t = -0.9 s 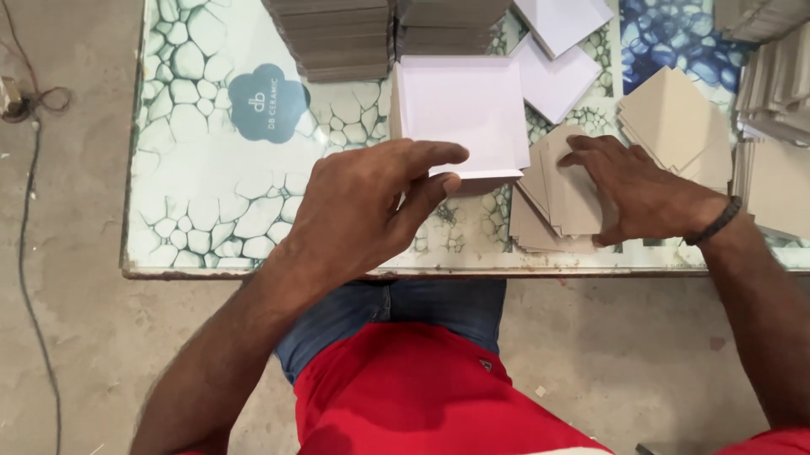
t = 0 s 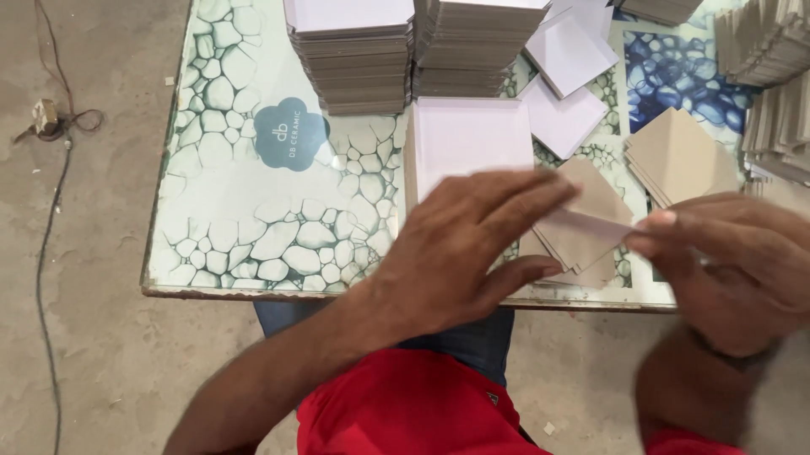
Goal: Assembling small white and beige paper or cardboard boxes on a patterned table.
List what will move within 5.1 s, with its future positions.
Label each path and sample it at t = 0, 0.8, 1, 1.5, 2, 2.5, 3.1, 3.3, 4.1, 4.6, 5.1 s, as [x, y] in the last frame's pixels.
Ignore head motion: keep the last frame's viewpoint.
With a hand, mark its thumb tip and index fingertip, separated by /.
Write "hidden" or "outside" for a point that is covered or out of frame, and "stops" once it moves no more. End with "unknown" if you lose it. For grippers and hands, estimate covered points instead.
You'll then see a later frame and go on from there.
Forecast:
white and beige cardboard box blank: [597, 225] [562, 166] [559, 179] [531, 198] [562, 183] [559, 164] [491, 143] stops
white and beige cardboard box blank: [580, 212] [580, 212] [580, 212] [580, 212] [580, 212] [580, 212] [580, 212] [580, 212] [580, 212] [569, 209] [658, 177]
left hand: [543, 250]/[550, 204] [474, 175]/[492, 111] [484, 179]/[499, 144] [487, 202]/[504, 163] [455, 193]/[502, 129] [484, 177]/[501, 129] [432, 123]/[423, 47] [432, 131]/[433, 80] [452, 147]/[437, 118] [436, 165]/[432, 153] [481, 208]/[478, 168]
right hand: [640, 236]/[666, 212] [593, 187]/[634, 130] [637, 200]/[607, 135] [620, 176]/[618, 152] [638, 209]/[633, 138] [614, 171]/[605, 140] [529, 139]/[552, 92] [525, 146]/[542, 103] [559, 145]/[562, 126] [535, 248]/[570, 158] [608, 227]/[654, 125]

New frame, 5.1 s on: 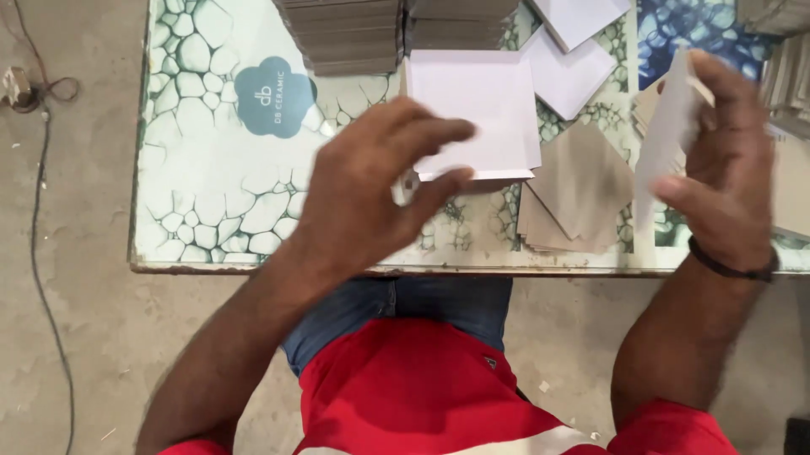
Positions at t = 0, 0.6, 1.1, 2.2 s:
white and beige cardboard box blank: [666, 136] [567, 189] [538, 151] [564, 141]
left hand: [469, 180]/[465, 135] [499, 202]/[505, 171] [461, 151]/[487, 126] [432, 152]/[517, 112]
right hand: [610, 195]/[663, 77] [585, 220]/[590, 183] [615, 179]/[574, 134] [669, 159]/[671, 47]

